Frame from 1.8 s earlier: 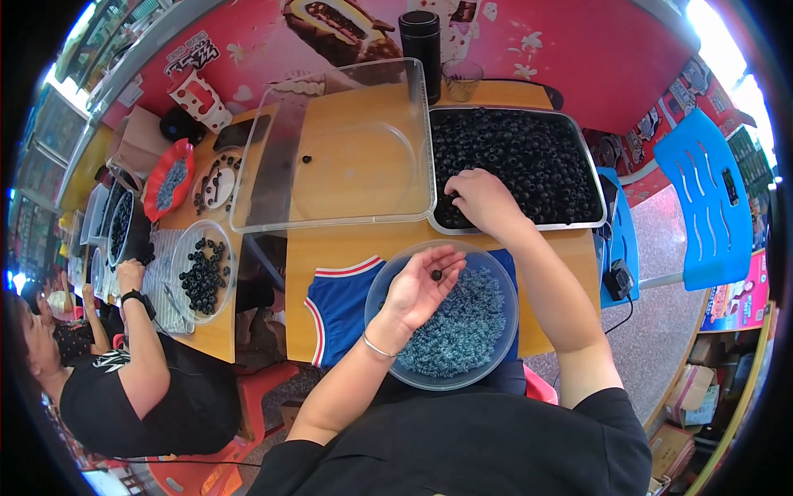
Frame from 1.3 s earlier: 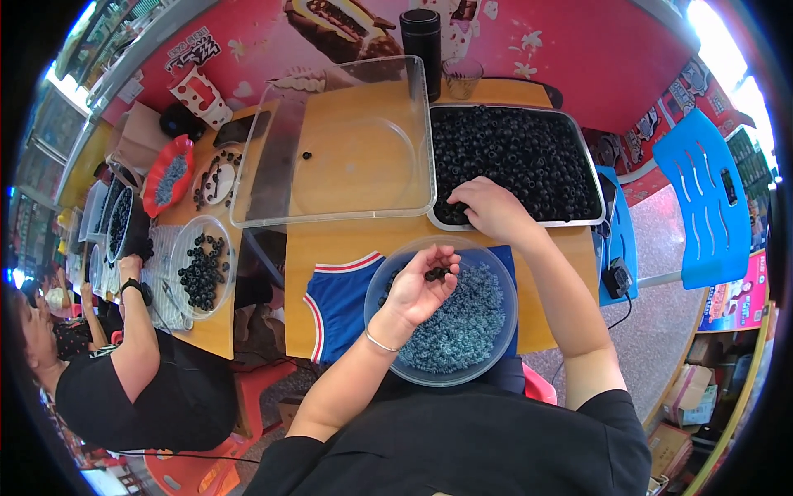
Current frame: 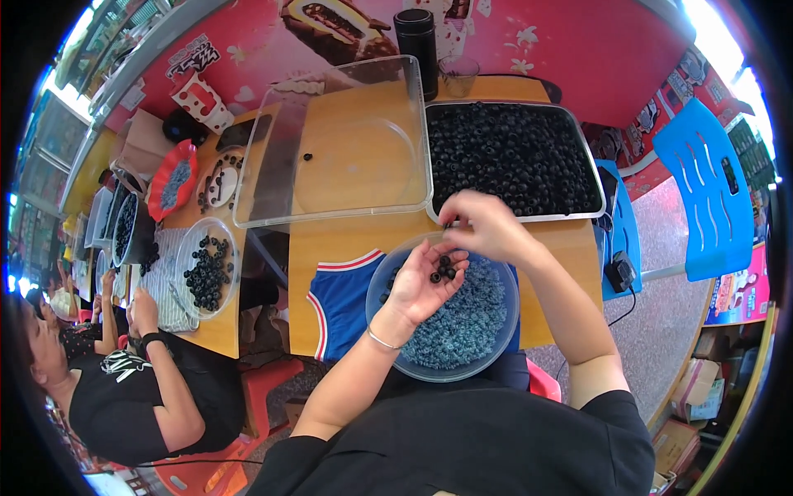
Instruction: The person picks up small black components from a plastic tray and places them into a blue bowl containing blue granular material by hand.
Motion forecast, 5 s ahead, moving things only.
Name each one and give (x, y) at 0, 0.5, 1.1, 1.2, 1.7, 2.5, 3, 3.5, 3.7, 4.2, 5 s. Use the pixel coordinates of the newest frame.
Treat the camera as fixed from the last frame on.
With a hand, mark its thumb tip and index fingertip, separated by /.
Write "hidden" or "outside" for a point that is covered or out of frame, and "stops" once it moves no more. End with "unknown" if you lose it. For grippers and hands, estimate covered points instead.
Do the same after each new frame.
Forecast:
handful of small black components: hidden hidden hidden hidden (451, 249) (442, 264) hidden hidden hidden hidden hidden
left hand: (433, 236)/(456, 241) (439, 266)/(433, 264) (451, 271)/(443, 262) (456, 266)/(449, 261) (433, 230)/(461, 229) (433, 237)/(459, 237) (437, 254)/(445, 267) (447, 278)/(445, 265) (449, 274)/(447, 261) (422, 259)/(452, 258) (451, 302)/(454, 308)
right hand: (456, 231)/(450, 220) (500, 205)/(495, 190) (485, 202)/(478, 195) (485, 201)/(477, 196) (471, 244)/(458, 232) (471, 237)/(463, 220) (469, 222)/(460, 209) (472, 217)/(469, 207) (474, 216)/(469, 207) (449, 293)/(442, 283) (453, 314)/(460, 306)

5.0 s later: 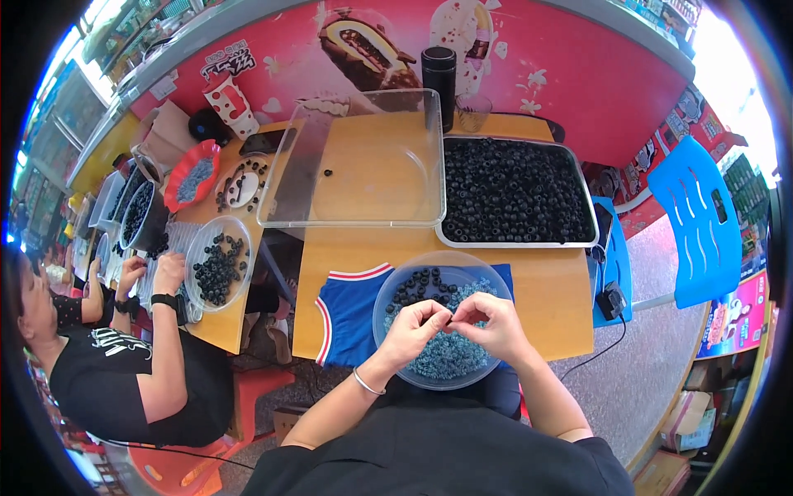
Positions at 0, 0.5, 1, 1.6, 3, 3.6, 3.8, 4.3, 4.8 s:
left hand: (452, 311)/(455, 317) (436, 293)/(434, 280) (453, 295)/(456, 282) (448, 283)/(457, 285) (484, 320)/(479, 285) (480, 321)/(475, 288) (476, 320)/(471, 289) (466, 314)/(465, 293) (461, 313)/(460, 293)
right hand: (454, 322)/(461, 315) (489, 299)/(494, 293) (493, 289)/(490, 280) (469, 293)/(467, 285) (473, 274)/(465, 270) (490, 225)/(486, 219) stops

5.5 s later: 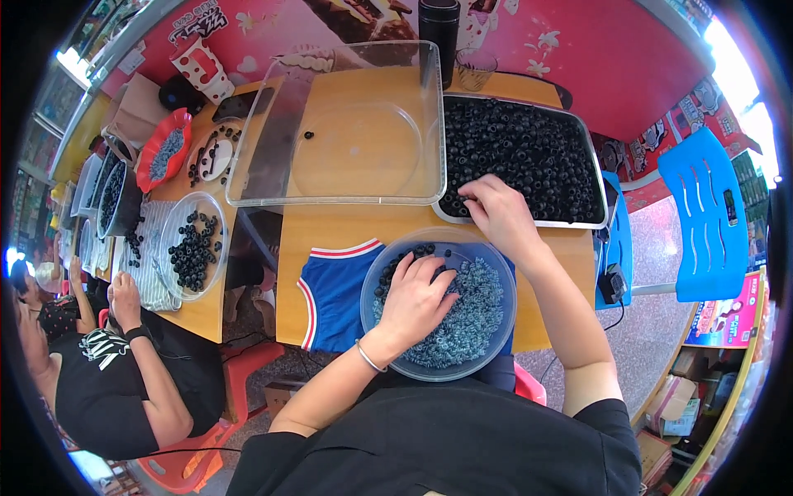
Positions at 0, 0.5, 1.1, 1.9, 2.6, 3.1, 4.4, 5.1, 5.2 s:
left hand: (456, 293)/(456, 271) (461, 287)/(459, 261) (454, 254)/(464, 251) (429, 249)/(458, 244) (422, 244)/(453, 240) (420, 242)/(452, 237) (418, 240)/(451, 238) (419, 252)/(451, 243) (418, 254)/(451, 243)
right hand: (471, 204)/(468, 193) (474, 192)/(469, 182) (487, 193)/(481, 182) (464, 203)/(451, 192) (465, 196)/(456, 191) (460, 245)/(449, 234) (464, 192)/(461, 182) (455, 279)/(456, 271) (453, 282)/(454, 274)

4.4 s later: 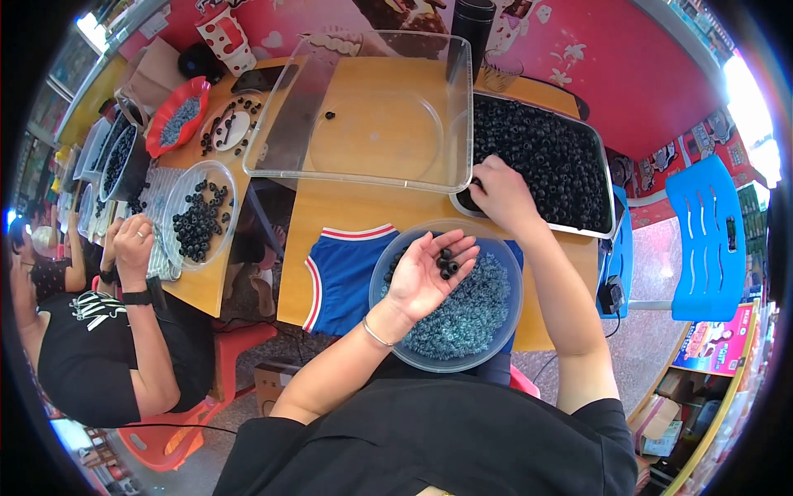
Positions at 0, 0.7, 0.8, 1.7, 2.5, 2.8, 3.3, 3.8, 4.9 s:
handful of small black components: (446, 264) (444, 274) (443, 276) (436, 298) (434, 309) (434, 307) (428, 303) hidden hidden
left hand: (431, 229)/(463, 230) (431, 241)/(463, 235) (430, 243)/(463, 235) (439, 260)/(455, 276) (445, 270)/(454, 286) (446, 269)/(457, 281) (441, 265)/(447, 271) (437, 258)/(436, 247) (451, 286)/(452, 272)
right hand: (479, 187)/(476, 177) (466, 270)/(469, 263) (463, 272)/(466, 265) (462, 283)/(466, 274) (466, 285)/(465, 279) (468, 283)/(468, 277) (459, 280)/(458, 271) (474, 250)/(472, 243) (494, 206)/(481, 196)

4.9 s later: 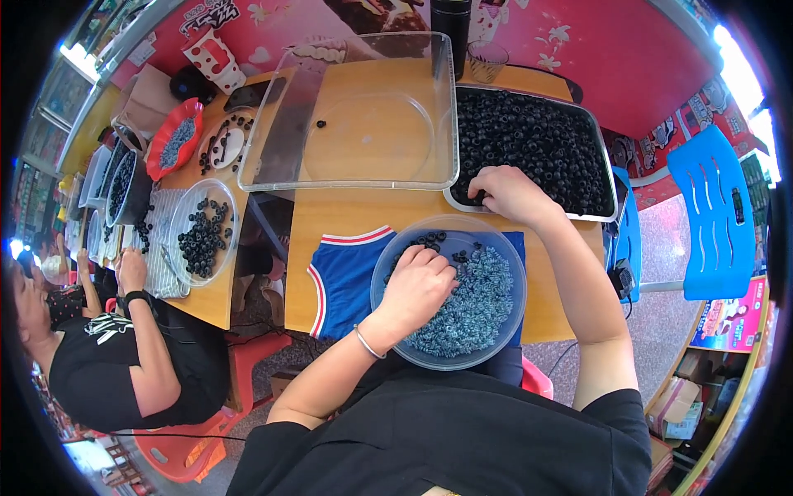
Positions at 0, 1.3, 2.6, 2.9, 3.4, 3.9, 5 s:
handful of small black components: hidden (504, 214) (476, 223) (422, 259) hidden hidden hidden
left hand: (454, 283)/(454, 269) (472, 247)/(471, 242) (439, 225)/(459, 225) (410, 257)/(414, 240) (434, 259)/(441, 247) (442, 240)/(452, 234) (457, 245)/(462, 237)
right hand: (492, 199)/(479, 190) (505, 214)/(506, 201) (479, 201)/(460, 205) (437, 251)/(420, 236) (483, 188)/(474, 180) (475, 211)/(466, 192) (455, 199)/(463, 186)

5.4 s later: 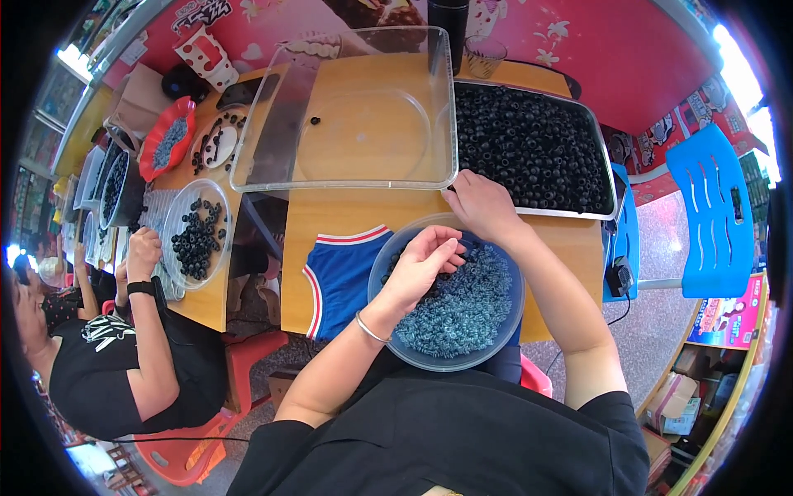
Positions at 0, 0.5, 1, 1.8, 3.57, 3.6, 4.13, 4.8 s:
left hand: (458, 238)/(463, 232) (463, 262)/(462, 253) (457, 281)/(456, 265) (430, 284)/(430, 275) (366, 252)/(365, 253) stops
right hand: (451, 192)/(461, 184) (451, 180)/(459, 179) (452, 214)/(464, 211) (496, 170)/(491, 166) (449, 184)/(464, 187) (451, 180)/(465, 185) (445, 218)/(450, 228) (473, 223)/(461, 223)

